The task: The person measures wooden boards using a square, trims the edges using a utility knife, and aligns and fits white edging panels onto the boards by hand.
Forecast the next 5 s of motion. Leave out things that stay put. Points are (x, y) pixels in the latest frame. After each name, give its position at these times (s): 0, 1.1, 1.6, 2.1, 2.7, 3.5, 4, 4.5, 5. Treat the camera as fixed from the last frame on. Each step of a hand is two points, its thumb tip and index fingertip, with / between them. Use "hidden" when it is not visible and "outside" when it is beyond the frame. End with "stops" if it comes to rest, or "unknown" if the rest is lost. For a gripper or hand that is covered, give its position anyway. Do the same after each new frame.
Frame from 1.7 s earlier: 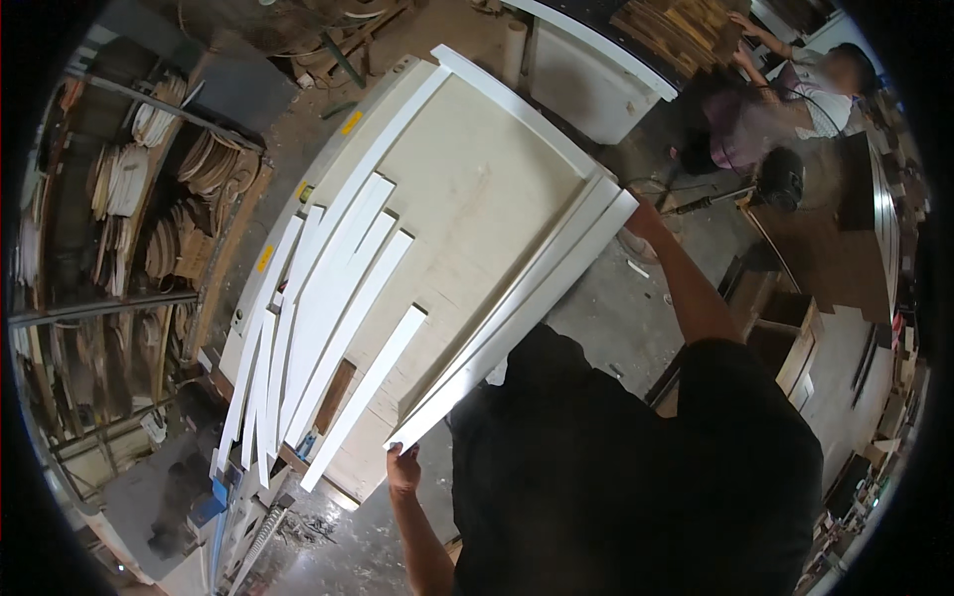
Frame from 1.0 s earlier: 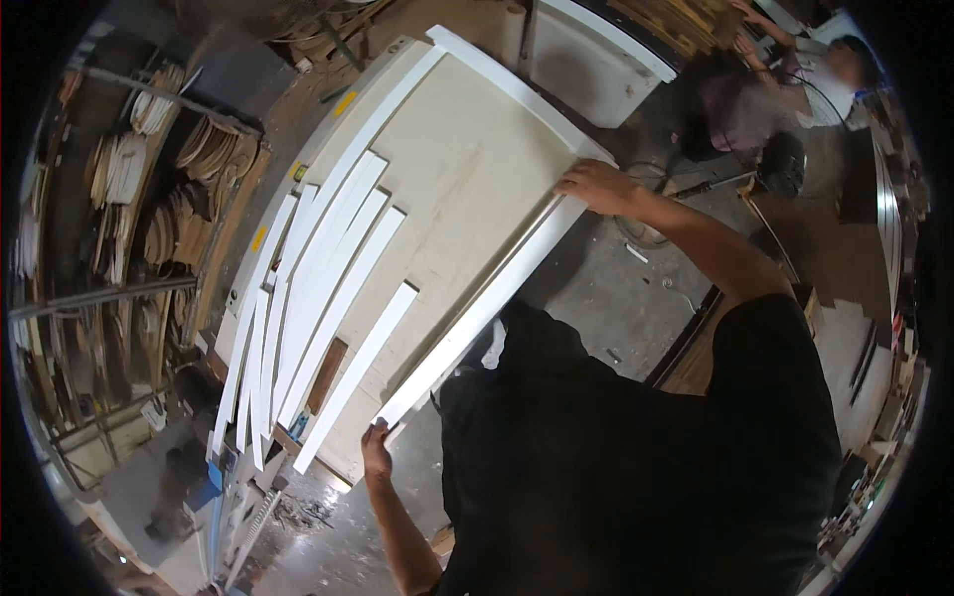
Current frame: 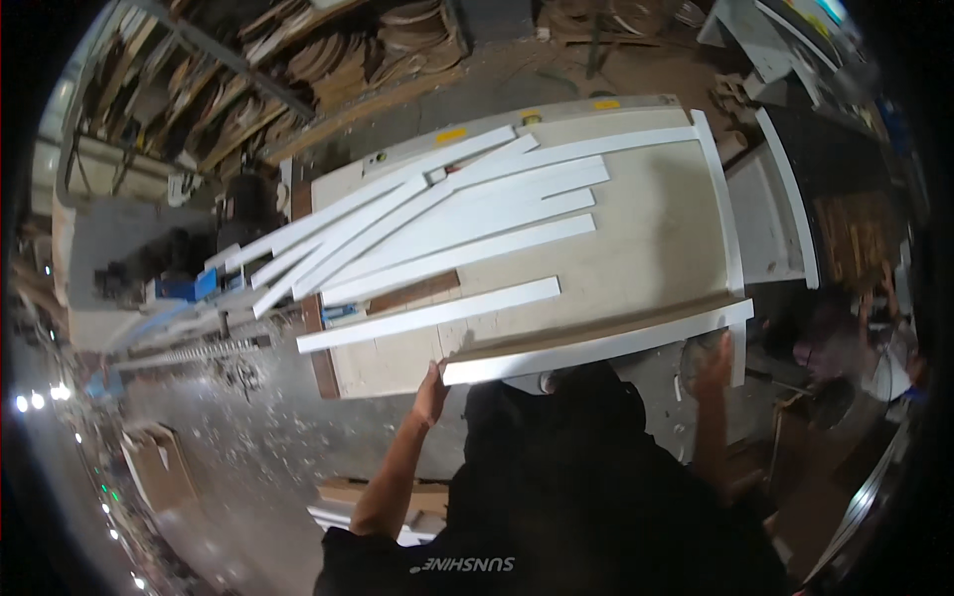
bundle of white-faced chipboard strips: (373, 235) (373, 235) (373, 235) (373, 235) (373, 235) (373, 235) (373, 235) (383, 238) (396, 300)
left hand: (423, 364)/(438, 357) (347, 253)/(322, 233) (329, 223)/(322, 206) (319, 272)/(309, 254) (297, 241)/(282, 219) (315, 267)/(306, 249) (263, 260)/(258, 236) (355, 240)/(351, 212) (340, 256)/(333, 235)
right hand: (702, 332)/(713, 319) (674, 363)/(676, 358) (603, 436)/(626, 433) (576, 410)/(586, 404) (461, 319)/(463, 305) (424, 297)/(427, 279) (391, 270)/(378, 244) (389, 238)/(385, 233) (394, 306)/(388, 293)

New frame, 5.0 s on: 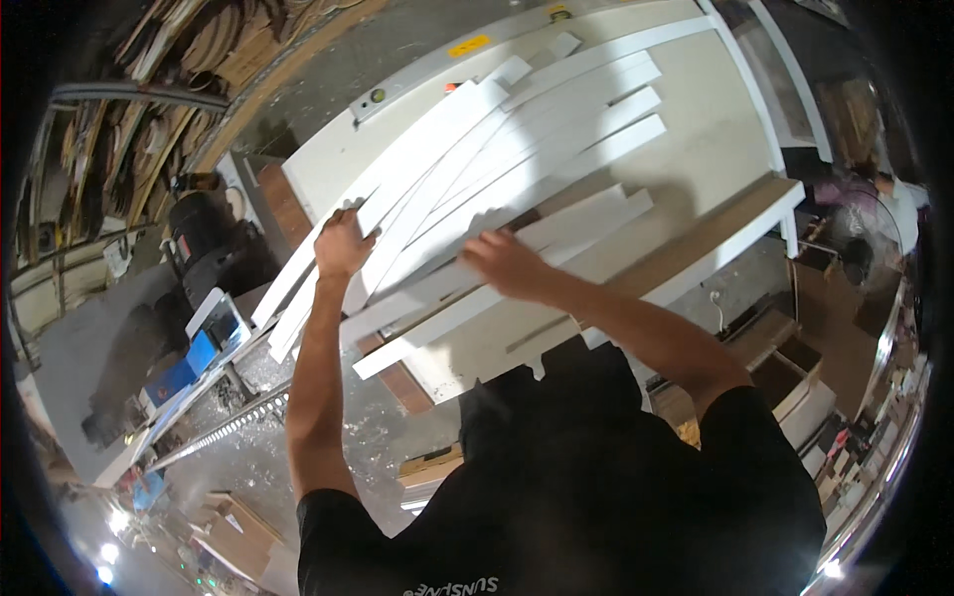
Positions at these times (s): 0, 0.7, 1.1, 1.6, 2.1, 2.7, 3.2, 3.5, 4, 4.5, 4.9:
bundle of white-faced chipboard strips: (484, 264) (504, 280) (476, 296) (483, 299) (480, 308) (362, 293) (313, 406) (418, 379) (455, 361) (473, 347) (493, 331)
left hand: (377, 233)/(355, 210) (396, 289)/(380, 256) (441, 326)/(431, 291) (468, 329)/(458, 299) (468, 329)/(458, 305) (383, 328)/(341, 308) (244, 452)/(234, 415) (354, 410)/(364, 382) (398, 385)/(410, 358) (421, 335)/(419, 328) (442, 336)/(443, 323)
right hand: (480, 271)/(467, 258) (498, 289)/(488, 279) (508, 299)/(500, 289) (532, 287)/(501, 260) (544, 270)/(516, 259) (442, 376)/(443, 291) (389, 401)/(346, 353) (474, 363)/(426, 338) (477, 342)/(454, 336) (498, 327)/(480, 325) (508, 336)/(489, 332)

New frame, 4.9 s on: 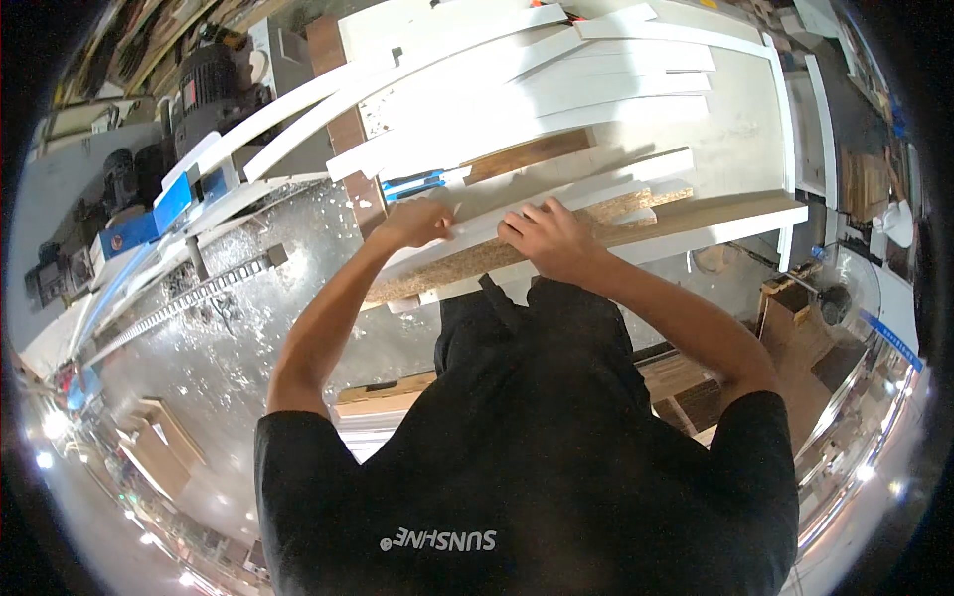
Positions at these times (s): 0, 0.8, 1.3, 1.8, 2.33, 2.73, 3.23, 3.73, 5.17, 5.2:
bundle of white-faced chipboard strips: (499, 241) (481, 228) (487, 223) stops
small bunch of white-faced chipboard strips: (402, 67) (402, 67) (402, 67) (402, 67) (402, 67) (399, 70) (552, 30) (517, 41) (307, 14) (299, 27)
left hand: (447, 232)/(449, 221) (387, 249)/(380, 235) (413, 261)/(393, 226) (487, 99)/(466, 71) (357, 87)/(347, 60) (423, 74)/(401, 54) (607, 34)/(582, 11) (572, 43)/(562, 16) outside outside
right hand: (527, 239)/(510, 228) (552, 209)/(539, 193) (561, 209)/(545, 181) (571, 217)/(575, 178) (628, 223)/(634, 206) (632, 213)/(636, 197) (626, 211)/(631, 198) (636, 199)/(640, 185) (408, 101)/(462, 5) (413, 104)/(455, 11)

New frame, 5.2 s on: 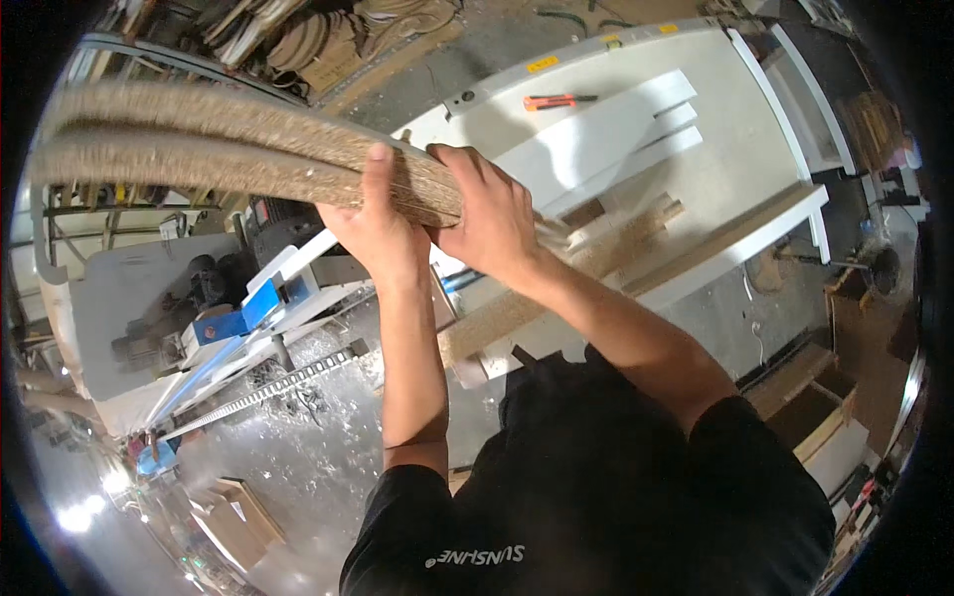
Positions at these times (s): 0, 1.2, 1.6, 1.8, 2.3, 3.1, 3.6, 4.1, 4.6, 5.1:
bundle of white-faced chipboard strips: (514, 308) (514, 308) (514, 308) (514, 308) (529, 295) (533, 295) (515, 305) (522, 303) (537, 286) (544, 282)
small bunch of white-faced chipboard strips: (343, 167) (533, 248) (533, 250) (534, 252) (525, 260) hidden hidden hidden hidden hidden
left hand: (380, 148)/(349, 139) (497, 294)/(470, 263) (494, 285)/(485, 248) (502, 283)/(493, 245) (511, 293)/(492, 258) (532, 299)/(498, 262) (357, 372)/(341, 379) (379, 369)/(376, 353) (411, 350)/(405, 331) (417, 350)/(409, 330)
right hand: (434, 219)/(440, 148) (577, 238)/(549, 216) (596, 234)/(571, 212) (601, 226)/(581, 209) (561, 308)/(528, 270) (564, 300)/(522, 259) (574, 303)/(525, 256) (585, 297)/(530, 253) (607, 279)/(548, 241) (605, 279)/(550, 242)

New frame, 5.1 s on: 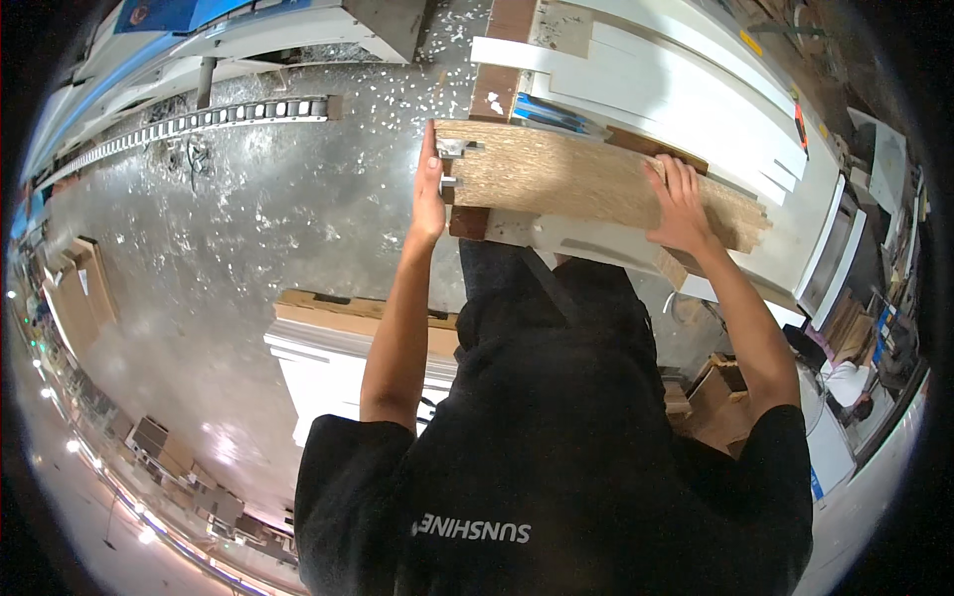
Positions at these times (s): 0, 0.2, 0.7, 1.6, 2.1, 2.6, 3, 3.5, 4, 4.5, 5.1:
bundle of white-faced chipboard strips: (596, 182) (580, 179) (597, 187) (608, 193) (609, 189) (593, 187) (612, 193) (622, 198) (641, 202) (607, 202) (564, 193)
dark brown wooden block: (657, 149) (657, 149) (657, 149) (657, 149) (657, 149) (657, 149) (657, 149) (652, 154) (688, 110) (348, 165) (392, 150)
left hand: (439, 157)/(425, 124) (397, 152)/(386, 122) (379, 150)/(376, 120) (387, 151)/(388, 121) (380, 146)/(381, 118) (385, 142)/(392, 110) (452, 113)/(446, 91) (630, 139)/(624, 137) (646, 114)/(644, 99) (332, 175)/(344, 161) (384, 173)/(390, 148)
right hand: (653, 229)/(646, 160) (627, 233)/(615, 159) (607, 233)/(632, 161) (756, 221)/(736, 217) (755, 221)/(742, 216) (736, 204)/(749, 199) (534, 228)/(544, 139) (524, 222)/(532, 165) (511, 208)/(513, 144) (526, 226)/(530, 151) (529, 226)/(531, 151)

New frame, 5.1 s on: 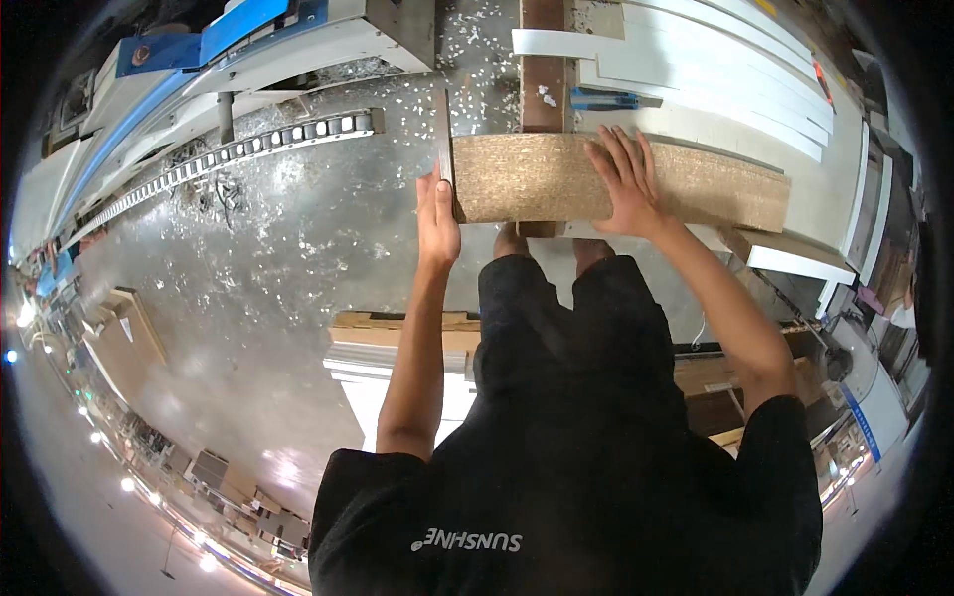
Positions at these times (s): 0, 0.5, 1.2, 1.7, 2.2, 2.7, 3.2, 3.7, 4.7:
bundle of white-faced chipboard strips: (626, 179) (624, 179) (622, 180) (614, 177) (607, 173) (603, 175) (591, 170) (626, 185) (633, 180)
dark brown wooden block: (446, 156) (445, 159) (447, 169) (446, 168) (449, 160) (424, 150) (450, 147) (421, 111) (675, 124)
left hand: (440, 182)/(440, 156) (439, 175)/(439, 151) (436, 169)/(440, 147) (437, 169)/(447, 148) (444, 161)/(446, 138) (427, 148)/(435, 129) (443, 148)/(460, 128) (435, 126)/(421, 105) (570, 107)/(569, 91)

